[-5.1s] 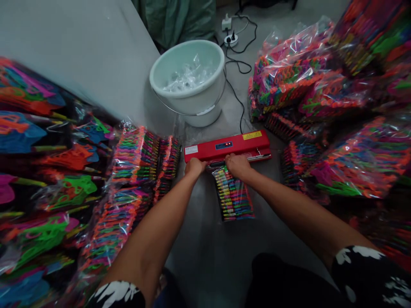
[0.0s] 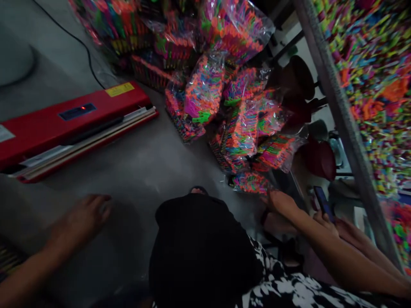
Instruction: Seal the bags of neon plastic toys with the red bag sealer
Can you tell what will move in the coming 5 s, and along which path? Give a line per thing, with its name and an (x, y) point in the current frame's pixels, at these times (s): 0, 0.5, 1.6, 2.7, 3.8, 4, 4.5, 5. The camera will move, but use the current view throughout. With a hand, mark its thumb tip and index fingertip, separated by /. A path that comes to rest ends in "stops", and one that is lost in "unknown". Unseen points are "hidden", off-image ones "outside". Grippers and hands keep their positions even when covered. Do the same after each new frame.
clear bag of neon toys: (250, 182) (238, 179) (153, 168) (132, 186) (133, 173) stops
left hand: (112, 208)/(114, 202) (148, 193)/(150, 185) (127, 198)/(126, 186) (47, 171)/(74, 170) (56, 165)/(57, 166) (54, 165)/(43, 167) (51, 176)/(54, 179) (52, 156)/(29, 162)
right hand: (261, 199)/(265, 195) (246, 186)/(244, 183) (175, 167)/(171, 167) (122, 141)/(135, 138) (127, 130)/(131, 129) (128, 127)/(130, 126) (88, 133)/(99, 135) (95, 135)/(100, 136)

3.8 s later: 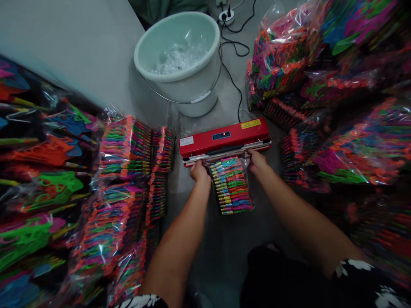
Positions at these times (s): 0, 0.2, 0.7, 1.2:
right hand: (244, 150)/(247, 151) (247, 150)/(249, 149) (224, 148)/(228, 150) (227, 150)/(227, 150)

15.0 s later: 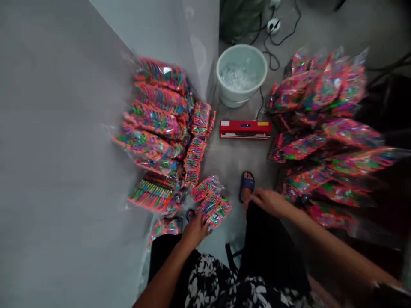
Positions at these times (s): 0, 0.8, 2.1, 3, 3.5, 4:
clear bag of neon toys: (208, 190) (220, 178) (241, 151) (244, 152) (242, 152) (244, 147)
left hand: (208, 224)/(207, 218) (219, 183)/(219, 186) (230, 152)/(228, 146) (236, 141)/(237, 144) (230, 134)/(231, 137) unknown
right hand: (252, 198)/(253, 201) (227, 183)/(220, 181) (252, 150)/(256, 151) (252, 143)/(251, 143) unknown

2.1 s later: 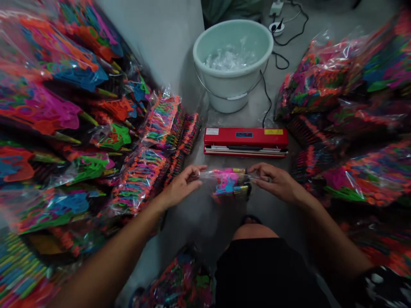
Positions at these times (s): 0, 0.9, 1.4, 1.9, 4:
clear bag of neon toys: (229, 183) (241, 184) (240, 182) (241, 173) (240, 174)
left hand: (203, 184)/(204, 170) (225, 160)/(230, 167) (219, 149)/(221, 156) unknown
right hand: (254, 180)/(265, 184) (257, 166)/(255, 166) unknown

